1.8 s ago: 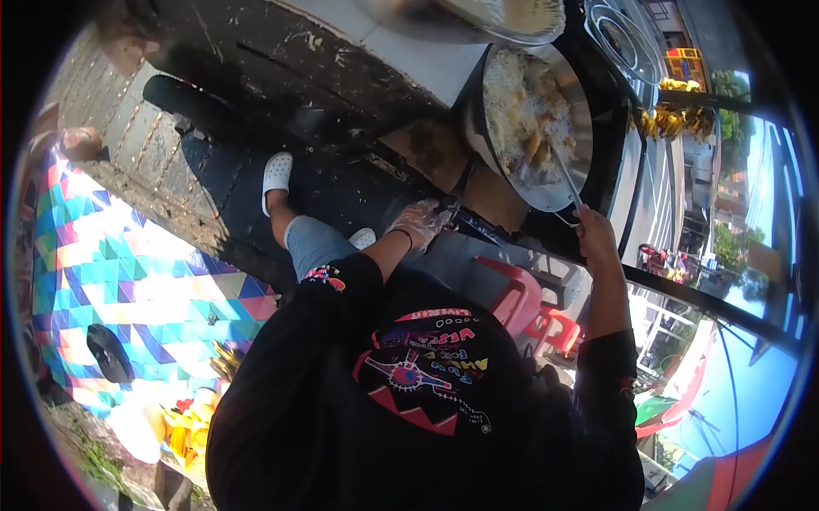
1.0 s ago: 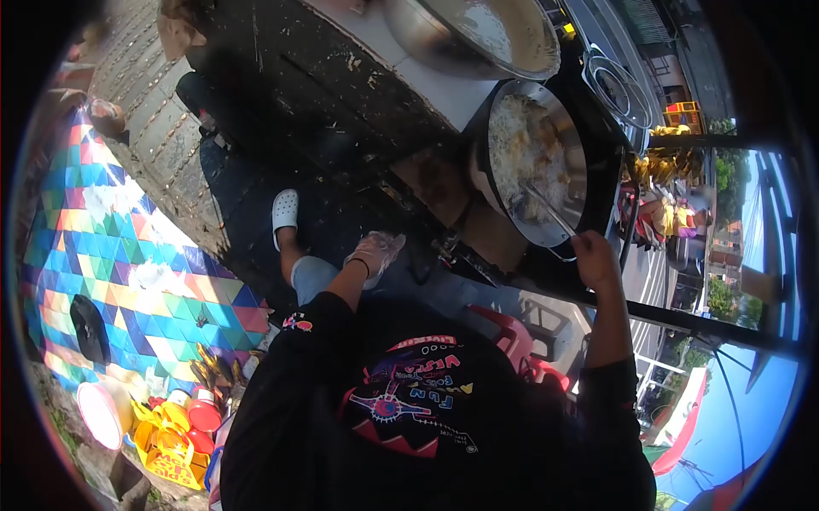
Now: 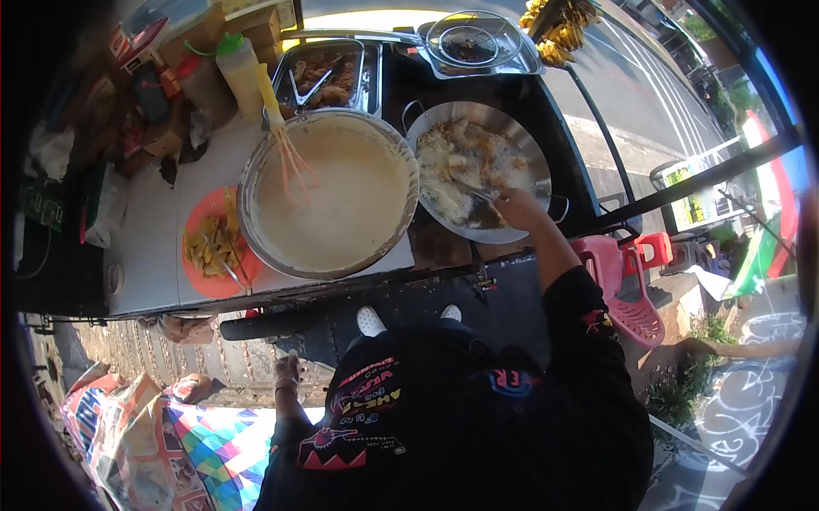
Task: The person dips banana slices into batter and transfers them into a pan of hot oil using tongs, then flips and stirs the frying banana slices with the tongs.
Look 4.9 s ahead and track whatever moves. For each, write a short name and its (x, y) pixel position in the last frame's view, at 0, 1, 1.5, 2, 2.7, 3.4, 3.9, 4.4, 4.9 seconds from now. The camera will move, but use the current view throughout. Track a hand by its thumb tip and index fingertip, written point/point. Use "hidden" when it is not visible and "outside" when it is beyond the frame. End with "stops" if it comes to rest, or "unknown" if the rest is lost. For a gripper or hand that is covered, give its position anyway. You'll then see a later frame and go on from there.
metal tongs: (476, 190) (553, 170) (521, 174) (546, 179) (499, 164) (496, 156) (497, 177) (563, 178) (492, 187)
left hand: (296, 352)/(299, 357) (351, 374)/(351, 378) (368, 383)/(366, 387) (374, 390)/(376, 396) (296, 364)/(300, 370) (281, 355)/(283, 359) (311, 370)/(314, 374) (344, 387)/(339, 389) (342, 394)/(342, 396)
right hand: (501, 201)/(508, 202) (575, 185)/(579, 186) (545, 181)/(549, 177) (573, 178)/(578, 179) (519, 174)/(518, 172) (514, 176)/(521, 175) (516, 189)/(521, 190) (570, 188)/(574, 190) (509, 191)/(512, 187)

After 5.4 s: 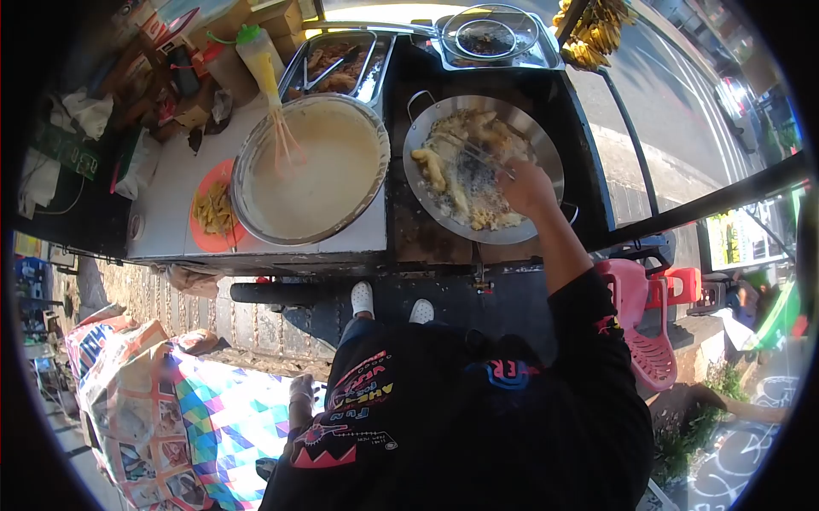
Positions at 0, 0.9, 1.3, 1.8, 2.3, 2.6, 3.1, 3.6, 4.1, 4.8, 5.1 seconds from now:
metal tongs: (480, 156) (509, 193) (484, 171) (519, 155) (534, 183) (552, 162) (526, 181) (518, 197) (514, 212) (539, 211) (553, 176)
left hand: (316, 376)/(313, 375) (267, 319)/(269, 322) (266, 309)/(270, 313) (303, 326)/(302, 329) (321, 341)/(318, 346) (320, 347)/(317, 350) (316, 336)/(317, 341) (315, 345)/(314, 351) (282, 321)/(283, 324) (261, 323)/(265, 329) (266, 322)/(268, 326)
right hand: (502, 177)/(509, 168) (523, 218)/(533, 229) (497, 183)/(495, 196) (541, 181)/(550, 183) (555, 195)/(559, 196) (567, 182)/(571, 186) (544, 198)/(550, 198) (537, 212)/(547, 211) (531, 239)/(542, 242) (550, 241)/(556, 246) (568, 210)/(573, 213)

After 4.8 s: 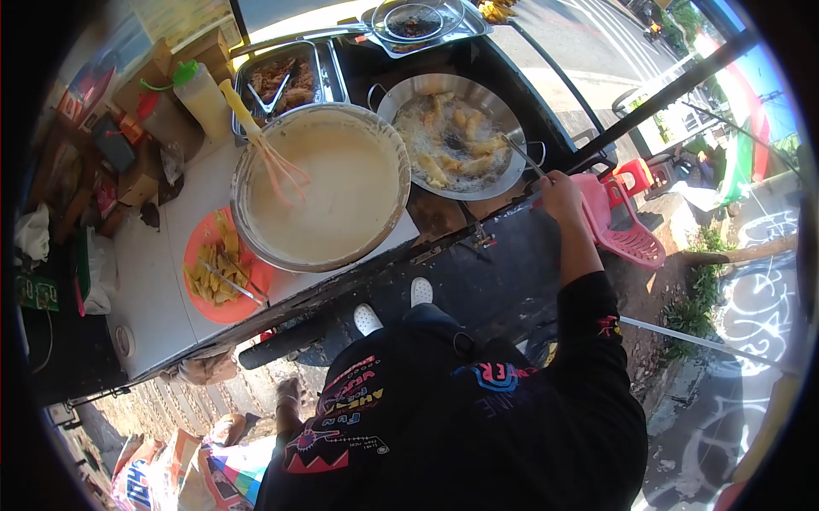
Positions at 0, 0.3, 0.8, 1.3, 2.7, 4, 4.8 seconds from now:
metal tongs: (525, 156) (528, 124) (492, 167) (513, 132) (500, 146) (479, 131) (507, 132)
left hand: (296, 377)/(302, 381) (303, 372)/(305, 376) (342, 377)/(340, 378) (370, 389)/(369, 391) (353, 379)/(353, 383) (334, 374)/(335, 378) (359, 362)/(359, 369)
right hand: (545, 176)/(548, 179) (552, 146)/(553, 148) (518, 170)/(520, 165) (524, 138)/(528, 133) (519, 151)/(521, 150) (495, 136)/(501, 136) (528, 144)/(530, 139)

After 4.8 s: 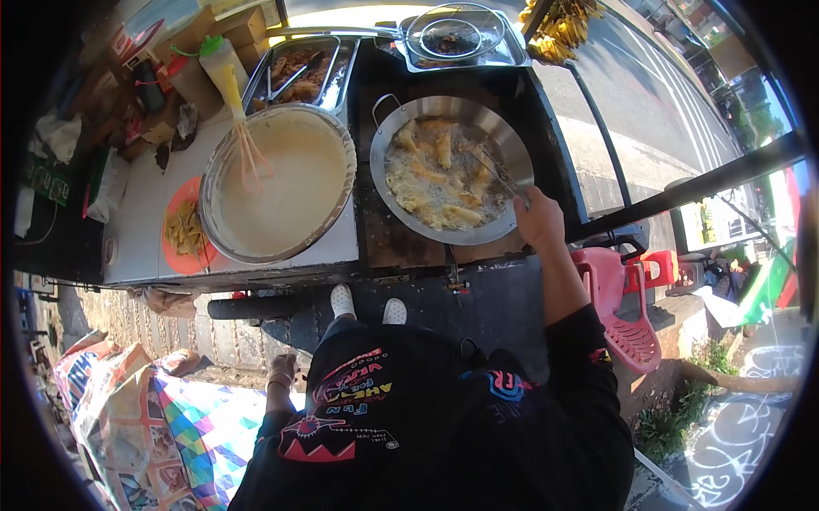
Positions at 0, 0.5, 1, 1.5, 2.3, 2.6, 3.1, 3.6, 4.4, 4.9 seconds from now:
metal tongs: (502, 178) (463, 164) (457, 130) (440, 141) (462, 170) (465, 147) (467, 158) (477, 153) (473, 142) (522, 181)
left hand: (296, 351)/(297, 357) (300, 390)/(305, 395) (284, 363)/(287, 370) (258, 343)/(259, 345) (255, 304)/(257, 313) (271, 342)/(274, 345) (323, 377)/(321, 381) (328, 386)/(328, 391) (296, 353)/(298, 359) (275, 308)/(277, 318)
right hand: (519, 198)/(526, 193) (485, 174)/(489, 174) (477, 148)/(486, 146) (461, 156)/(469, 157) (466, 189)/(474, 190) (478, 171)/(487, 168) (484, 172)/(488, 174) (495, 167)/(503, 166) (498, 166)/(502, 164) (535, 223)/(543, 220)

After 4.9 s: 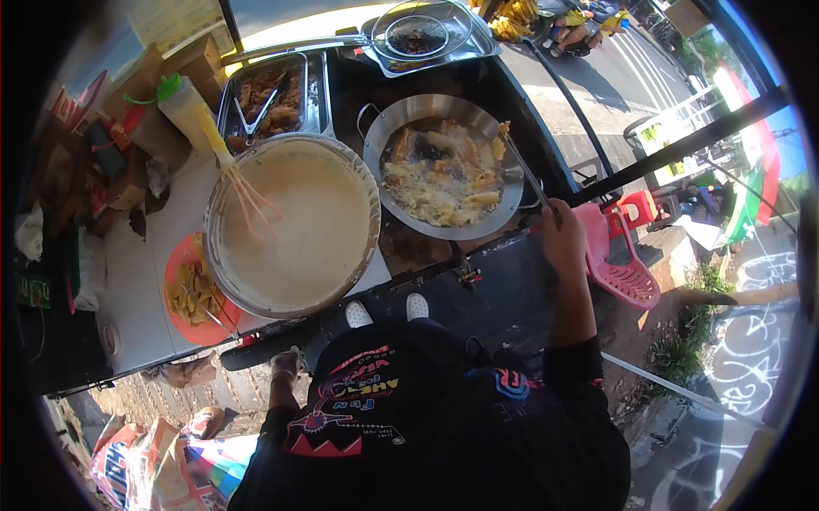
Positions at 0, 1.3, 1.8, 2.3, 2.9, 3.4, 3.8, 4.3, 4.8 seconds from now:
metal tongs: (527, 171) (465, 156) (431, 148) (486, 180) (462, 194) (498, 198) (463, 174) (473, 167) (532, 164)
battered banana slices: (443, 171) (450, 176) (444, 178) (444, 174) (439, 175) (438, 174) (449, 175) (451, 182) (466, 179)
left hand: (300, 345)/(303, 355) (384, 401)/(384, 406) (396, 410)/(397, 415) (360, 398)/(361, 406) (316, 374)/(319, 377) (333, 392)/(337, 397) (360, 383)/(359, 386) (395, 411)/(397, 415) (376, 385)/(379, 390)
right hand: (548, 208)/(551, 203) (484, 171)/(488, 162) (451, 159)/(455, 153) (519, 194)/(518, 189) (498, 210)/(498, 201) (528, 206)/(529, 203) (492, 185)/(494, 184) (507, 178)/(503, 177) (552, 185)/(553, 174)

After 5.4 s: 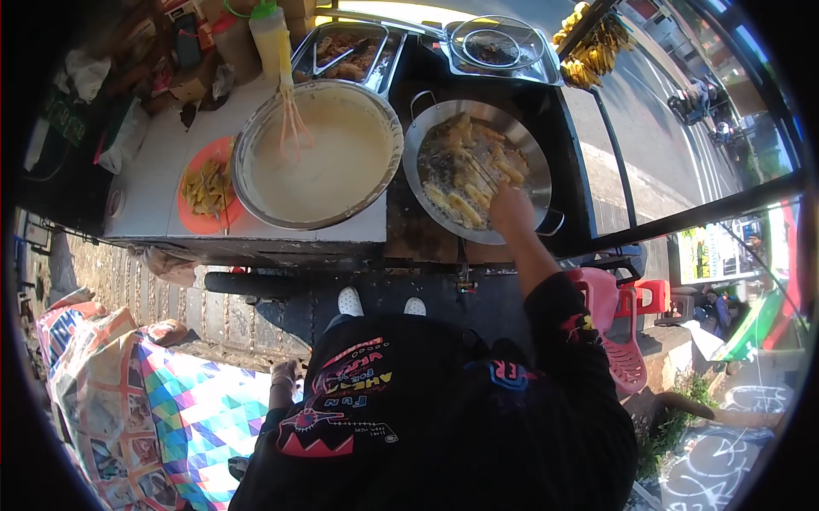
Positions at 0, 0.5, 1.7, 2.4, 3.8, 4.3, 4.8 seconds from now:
metal tongs: (484, 176) (511, 206) (505, 173) (529, 204) (410, 284) (404, 268) hidden
battered banana slices: (471, 169) (466, 165) (475, 175) (485, 178) (468, 177) stops
left hand: (298, 351)/(299, 356) (280, 317)/(282, 326) (338, 361)/(338, 366) (340, 371)/(337, 376) (245, 356)/(244, 358) (247, 360)/(248, 363) (279, 347)/(276, 349)
right hand: (504, 198)/(506, 188) (532, 224)/(535, 225) (520, 187)/(524, 182) (539, 222)/(542, 218) (412, 305)/(425, 300) (409, 274)/(414, 267) (369, 459)/(323, 442)

